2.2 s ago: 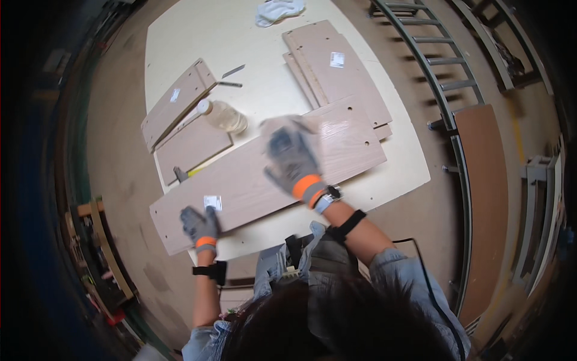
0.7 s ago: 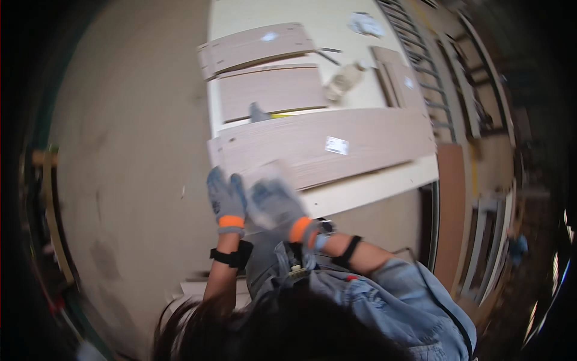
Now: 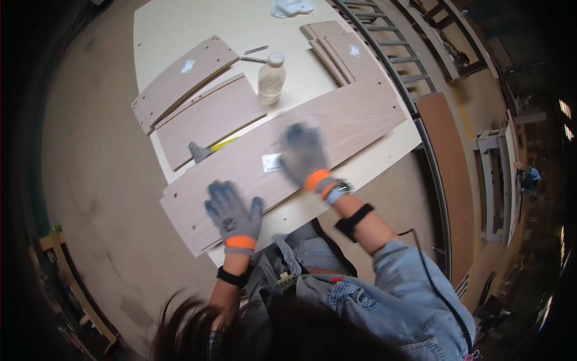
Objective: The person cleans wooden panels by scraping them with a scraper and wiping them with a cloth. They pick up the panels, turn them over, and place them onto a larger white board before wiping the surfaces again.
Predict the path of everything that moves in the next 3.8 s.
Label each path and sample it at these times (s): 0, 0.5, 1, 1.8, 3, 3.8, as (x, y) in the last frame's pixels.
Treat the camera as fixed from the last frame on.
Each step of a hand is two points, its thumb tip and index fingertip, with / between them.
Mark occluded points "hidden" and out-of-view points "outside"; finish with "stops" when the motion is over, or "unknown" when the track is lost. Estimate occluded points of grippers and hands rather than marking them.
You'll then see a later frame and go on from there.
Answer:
long wooden panel: (287, 162) (294, 154) (293, 153) (291, 151) (287, 164) (287, 164)
beige cloth: (302, 128) (373, 95) (380, 84) (378, 98) (258, 215) (275, 196)
left hand: (254, 199)/(223, 183) (280, 191)/(255, 168) unknown
right hand: (287, 157)/(293, 133) (353, 114)/(363, 101) (359, 100)/(369, 86) (391, 87)/(375, 80) (298, 16)/(296, 12) (235, 146)/(232, 137)

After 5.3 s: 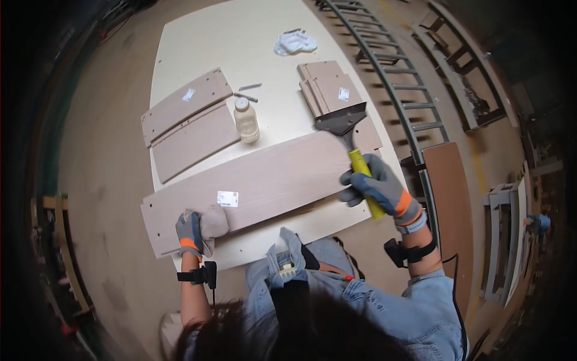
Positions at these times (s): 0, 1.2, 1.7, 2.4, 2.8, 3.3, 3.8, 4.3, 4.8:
long wooden panel: (256, 184) (264, 192) (264, 195) (262, 196) (262, 192) (261, 190) (262, 196) (264, 190) (259, 187)
beige cloth: (214, 222) (266, 221) (267, 221) (265, 222) (268, 217) (268, 218) (270, 221) (276, 214) (253, 246)
yellow-handled scraper: (352, 149) (359, 150) (366, 139) (337, 151) (332, 152) (382, 131) (372, 129) (337, 133) (296, 142)
left hand: (195, 214)/(196, 216) (247, 210)/(239, 216) (248, 209)/(237, 214) (245, 210)/(236, 214) (248, 206)/(239, 210) (248, 207)/(239, 211) (249, 210)/(239, 214) (254, 204)/(246, 210) (232, 239)/(224, 238)
right hand: (355, 174)/(355, 170) (366, 153)/(370, 147) (374, 145)/(377, 137) (348, 153)/(353, 148) (343, 156)/(345, 149) (389, 135)/(390, 130) (382, 131)/(383, 127) (348, 135)/(351, 128) (308, 143)/(312, 135)

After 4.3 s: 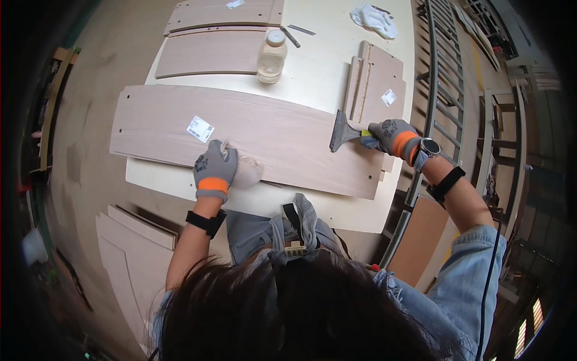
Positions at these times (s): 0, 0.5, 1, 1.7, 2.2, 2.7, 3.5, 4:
beige cloth: (246, 171) (206, 190) (162, 182) (162, 169) (165, 167) (186, 189) (278, 186) (281, 190)
yellow-handled scraper: (361, 133) (317, 113) (248, 93) (153, 85) (128, 74) (356, 200) (358, 208) (370, 158)
left hand: (230, 148)/(219, 149) (189, 171)/(183, 165) (147, 166)/(150, 168) (153, 151)/(157, 160) (152, 152)/(160, 157) (182, 165)/(181, 166) (286, 167)/(268, 164) (289, 170)/(270, 166)
right hand: (370, 141)/(377, 136) (324, 121)/(334, 116) (252, 99)/(265, 93) (155, 88)/(168, 80) (134, 84)/(138, 73) (349, 201)/(347, 205) (354, 213)/(357, 219) (367, 162)/(370, 172)

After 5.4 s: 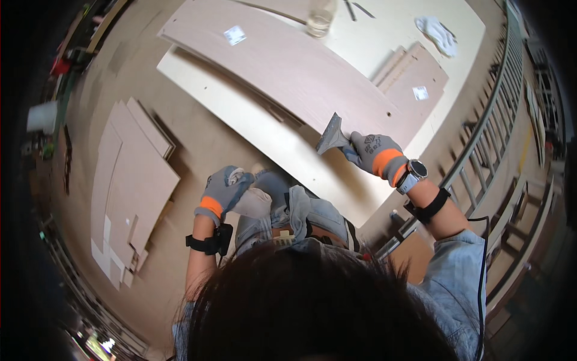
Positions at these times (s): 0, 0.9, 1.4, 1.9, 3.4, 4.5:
beige cloth: (252, 201) (174, 178) (168, 151) (151, 115) (147, 74) (171, 52)
yellow-handled scraper: (348, 143) (246, 59) (210, 39) (190, 34) (196, 47) (300, 89)
left hand: (247, 178)/(241, 179) (166, 158)/(167, 163) (162, 133)/(164, 136) (148, 94)/(149, 101) (152, 57)/(152, 63) (173, 36)/(175, 29)
right hand: (347, 150)/(357, 145) (241, 68)/(257, 63) (203, 44)/(219, 41) (182, 37)/(199, 34) (187, 50)/(205, 50) (285, 83)/(292, 92)

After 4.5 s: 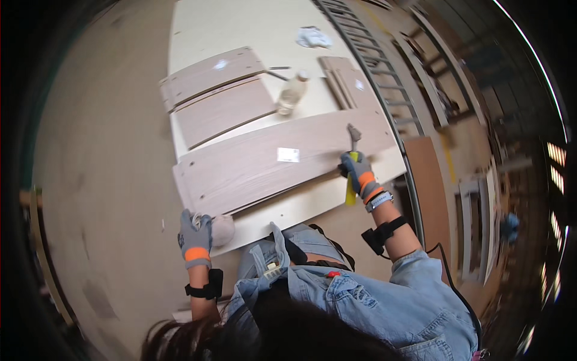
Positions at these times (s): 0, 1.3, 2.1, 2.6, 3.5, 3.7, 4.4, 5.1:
long wooden panel: (288, 157) (291, 162) (305, 137) (301, 146) (311, 152) (312, 154) (313, 150) (326, 146)
beige cloth: (221, 229) (221, 233) (181, 213) (174, 172) (212, 190) (290, 185) (321, 164) (327, 162)
yellow-handled scraper: (353, 151) (399, 149) (411, 112) (400, 107) (408, 127) (408, 163) (390, 166) (382, 160)
left hand: (206, 217)/(189, 212) (204, 228)/(206, 222) (164, 200)/(162, 205) (165, 158)/(158, 168) (210, 166)/(194, 168) (295, 161)/(279, 145) (330, 146)/(309, 120) (330, 143)/(305, 122)
right hand: (343, 156)/(346, 157) (391, 147)/(391, 147) (402, 112)/(402, 114) (390, 106)/(392, 106) (400, 125)/(401, 130) (403, 160)/(402, 166) (388, 166)/(388, 172) (382, 161)/(386, 165)

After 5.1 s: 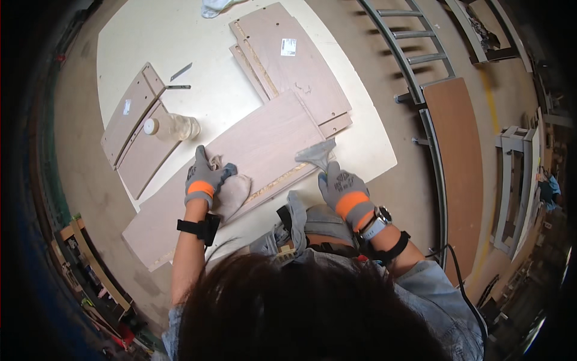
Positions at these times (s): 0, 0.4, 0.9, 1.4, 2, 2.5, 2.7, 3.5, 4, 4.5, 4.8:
long wooden panel: (233, 167) (228, 170) (223, 179) (218, 182) (211, 187) (190, 200) (188, 201) (184, 200) (192, 194) (212, 174) (211, 178)
beige cloth: (234, 192) (236, 189) (241, 188) (238, 192) (216, 248) (200, 245) (204, 241) (214, 234) (209, 240) (234, 221) (232, 220)
yellow-handled scraper: (325, 167) (318, 143) (339, 113) (315, 102) (267, 114) (190, 160) (175, 173) (130, 216) (203, 175) (365, 152) (339, 144)
left hand: (230, 167)/(201, 147) (233, 166)/(201, 146) (236, 167)/(204, 145) (228, 171)/(199, 159) (202, 245)/(199, 245) (182, 241)/(192, 239) (187, 237)/(196, 234) (197, 229)/(207, 228) (196, 235)/(198, 231) (212, 213)/(219, 207) (216, 218)/(217, 215)
right hand: (320, 173)/(333, 172) (314, 150)/(328, 147) (333, 121)/(343, 114) (313, 108)/(322, 98) (267, 123)/(272, 108) (192, 165)/(194, 153) (177, 177)/(179, 165) (134, 221)/(135, 209) (206, 187)/(214, 172) (365, 160)/(376, 152) (344, 151)/(351, 140)

